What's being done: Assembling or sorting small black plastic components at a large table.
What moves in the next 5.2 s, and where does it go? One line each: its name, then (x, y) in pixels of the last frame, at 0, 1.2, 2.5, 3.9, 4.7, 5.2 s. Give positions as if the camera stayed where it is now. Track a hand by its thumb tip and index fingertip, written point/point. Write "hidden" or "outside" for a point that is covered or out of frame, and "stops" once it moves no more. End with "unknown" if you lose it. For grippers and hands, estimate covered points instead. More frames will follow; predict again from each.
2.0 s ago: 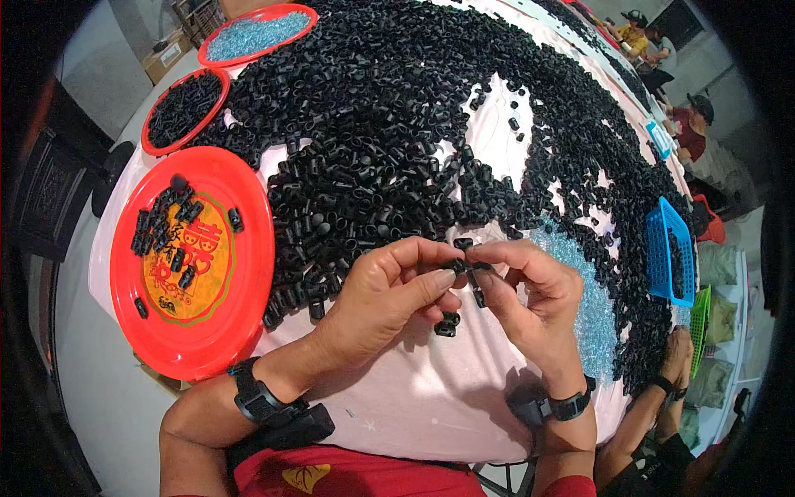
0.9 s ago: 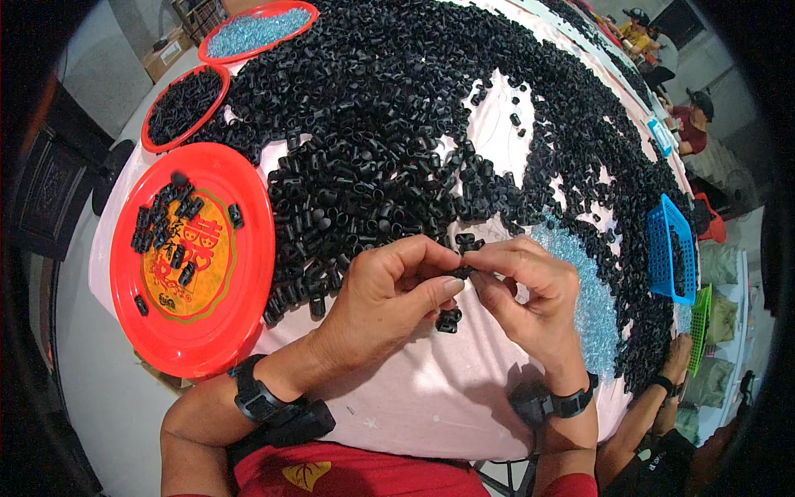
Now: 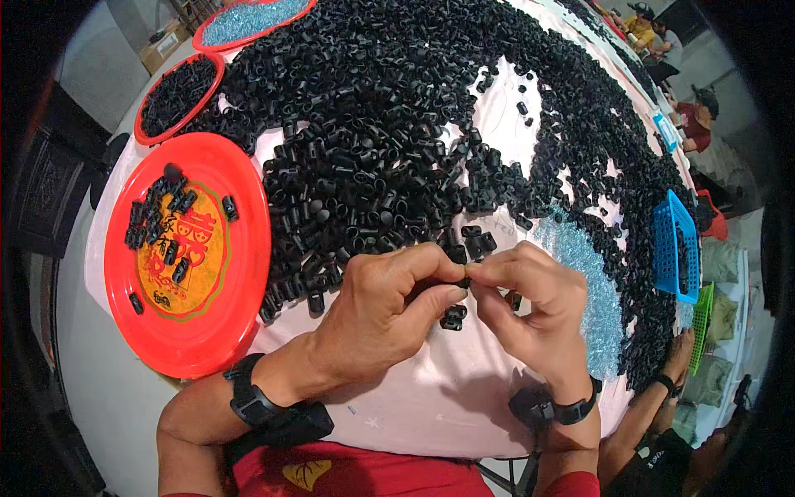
small black plastic component: (463, 282) (475, 272) (478, 274) (477, 272) hidden hidden
left hand: (451, 293)/(450, 283) (469, 266)/(485, 270) (460, 257)/(485, 285) (470, 270)/(473, 286) (459, 271)/(472, 289) (134, 185)/(154, 221)
right hand: (480, 291)/(475, 273) (457, 297)/(464, 240) (455, 292)/(469, 245) (454, 292)/(467, 242) (498, 315)/(528, 254) (599, 393)/(609, 370)

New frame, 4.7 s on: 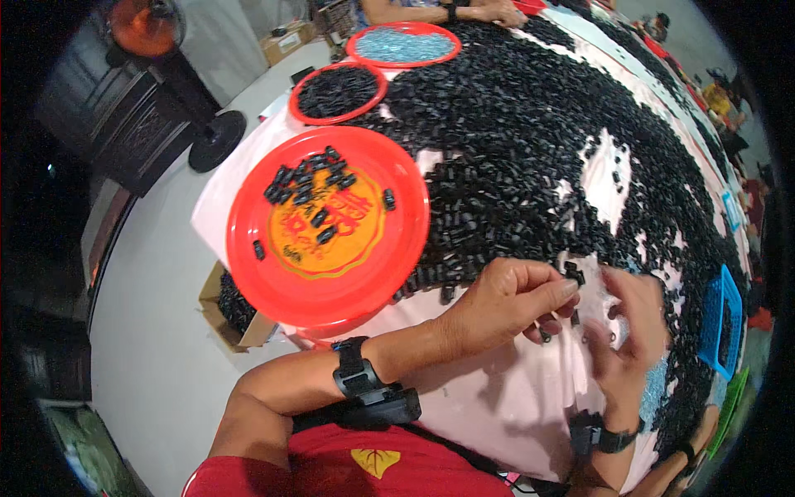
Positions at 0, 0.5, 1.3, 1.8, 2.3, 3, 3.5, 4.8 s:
left hand: (570, 288)/(571, 310) (323, 146)/(323, 184) (531, 341)/(547, 287) (550, 333)/(567, 289) (536, 342)/(565, 288) (561, 324)/(586, 279) (567, 283)/(579, 270) (567, 281)/(575, 271)
right hand: (587, 330)/(615, 286) (645, 415)/(656, 392) unknown

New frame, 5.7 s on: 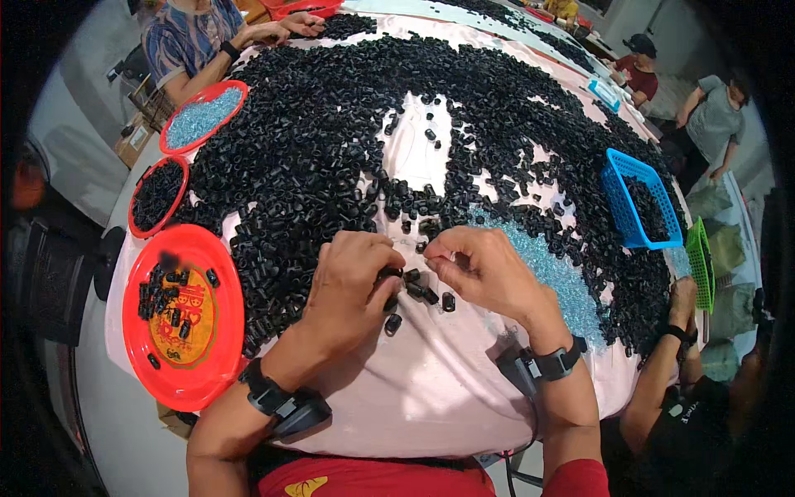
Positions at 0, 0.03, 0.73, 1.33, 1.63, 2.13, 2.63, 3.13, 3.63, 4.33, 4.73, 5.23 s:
small black plastic component: (390, 272) (390, 271) (403, 285) (401, 284) (397, 280) (398, 282) (402, 281) (402, 280) (382, 265) (395, 275) (365, 271) (387, 291)
small black plastic cap: hidden hidden hidden hidden hidden hidden hidden hidden (432, 242) (411, 275) (394, 283) (408, 299)
left hand: (392, 280)/(396, 261) (389, 280)/(394, 261) (401, 295)/(406, 275) (397, 291)/(405, 277) (391, 287)/(404, 272) (396, 287)/(408, 275) (398, 290)/(406, 274) (394, 286)/(408, 275) (378, 268)/(385, 257) (391, 282)/(399, 271) (362, 280)/(370, 265) (388, 298)/(394, 288)
right hand: (443, 265)/(438, 259) (442, 265)/(436, 259) (424, 279)/(410, 270) (425, 282)/(407, 268) (425, 283)/(404, 265) (420, 285)/(407, 268) (425, 280)/(409, 266) (432, 274)/(408, 263) (445, 253)/(437, 236) (422, 280)/(415, 264) (398, 289)/(391, 280) (414, 302)/(402, 289)

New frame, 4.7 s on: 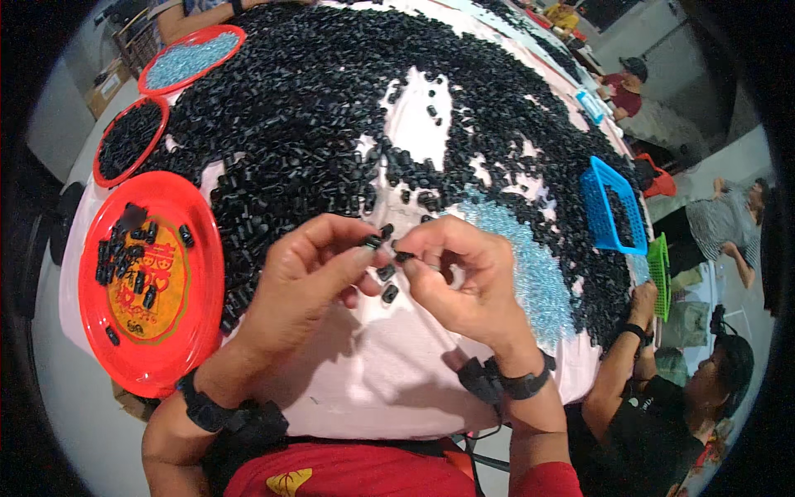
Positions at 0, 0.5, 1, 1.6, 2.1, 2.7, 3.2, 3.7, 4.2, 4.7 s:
small black plastic component: (371, 242) (391, 266) (392, 270) (393, 278) (389, 276) (390, 281) (391, 276) (400, 269) (403, 268) (391, 263)
small black plastic cap: (404, 257) (411, 276) (411, 274) hidden hidden hidden hidden hidden hidden hidden
left hand: (370, 251)/(376, 236) (393, 272)/(398, 263) (397, 279)/(401, 264) (388, 285)/(391, 276) (387, 285)/(388, 275) (383, 287)/(386, 279) (389, 274)/(394, 271) (389, 272)/(394, 274) (393, 266)/(400, 275) (386, 262)/(402, 256)
right hand: (408, 264)/(402, 254) (417, 279)/(407, 264) (413, 278)/(409, 264) (408, 286)/(406, 273) (406, 283)/(404, 270) (404, 284)/(404, 277) (407, 274)/(402, 261) (408, 274)/(401, 258) (409, 277)/(401, 259) (415, 269)/(409, 248)

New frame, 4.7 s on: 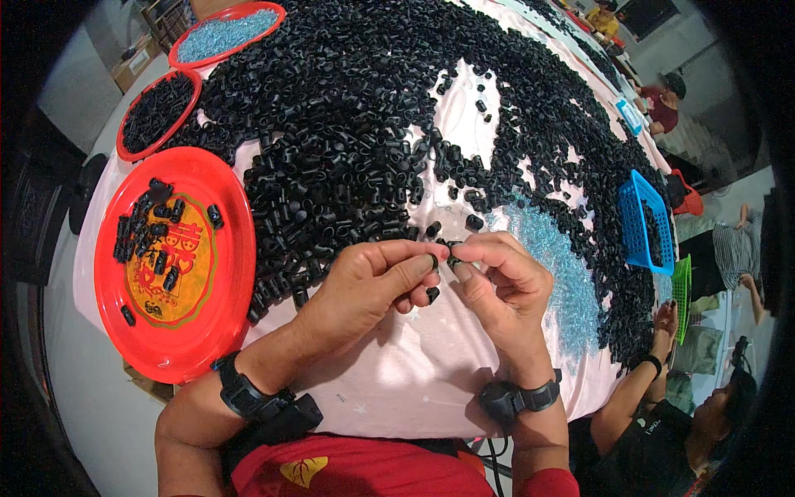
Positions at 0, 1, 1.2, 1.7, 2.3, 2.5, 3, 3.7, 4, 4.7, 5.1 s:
small black plastic component: (434, 261) (437, 272) (435, 269) (429, 279) (433, 269) (434, 271) (437, 274) stops
left hand: (430, 261)/(445, 254) (434, 281)/(437, 270) (431, 279)/(434, 268) (422, 282)/(426, 275) (426, 265)/(427, 262) (430, 265)/(434, 267) (434, 268)/(447, 271) (437, 276)/(452, 294) (440, 275)/(453, 296) (437, 275)/(453, 296) (436, 269)/(451, 290)
right hand: (458, 269)/(455, 248) (448, 276)/(448, 259) (446, 274)/(445, 257) (445, 284)/(442, 269) (429, 291)/(436, 251) (427, 291)/(435, 248) (425, 298)/(429, 247) (429, 293)/(436, 258) (428, 292)/(436, 255) (425, 296)/(433, 259) (427, 289)/(436, 246)

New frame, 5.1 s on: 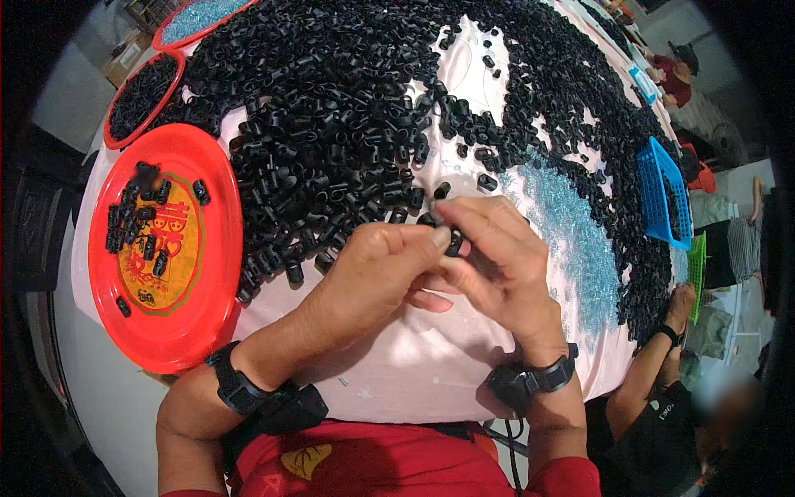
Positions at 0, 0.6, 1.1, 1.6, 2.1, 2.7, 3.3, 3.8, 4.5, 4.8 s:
small black plastic component: (453, 242) (459, 239) (473, 242) (477, 246) hidden hidden hidden hidden hidden hidden
left hand: (447, 235)/(464, 259) (442, 231)/(460, 245) (438, 224)/(459, 229) (437, 235)/(456, 235) (329, 182)/(361, 183) outside (167, 420)/(283, 474) (136, 361)/(215, 417) (395, 324)/(394, 312) (424, 278)/(419, 259)
right hand: (436, 258)/(446, 210) (440, 254)/(455, 199) (450, 254)/(462, 214) (452, 258)/(465, 212) (466, 248)/(473, 199) (474, 224)/(476, 200) (521, 198)/(525, 192) (516, 202)/(518, 189) (499, 209)/(502, 193) (506, 199)/(497, 198)

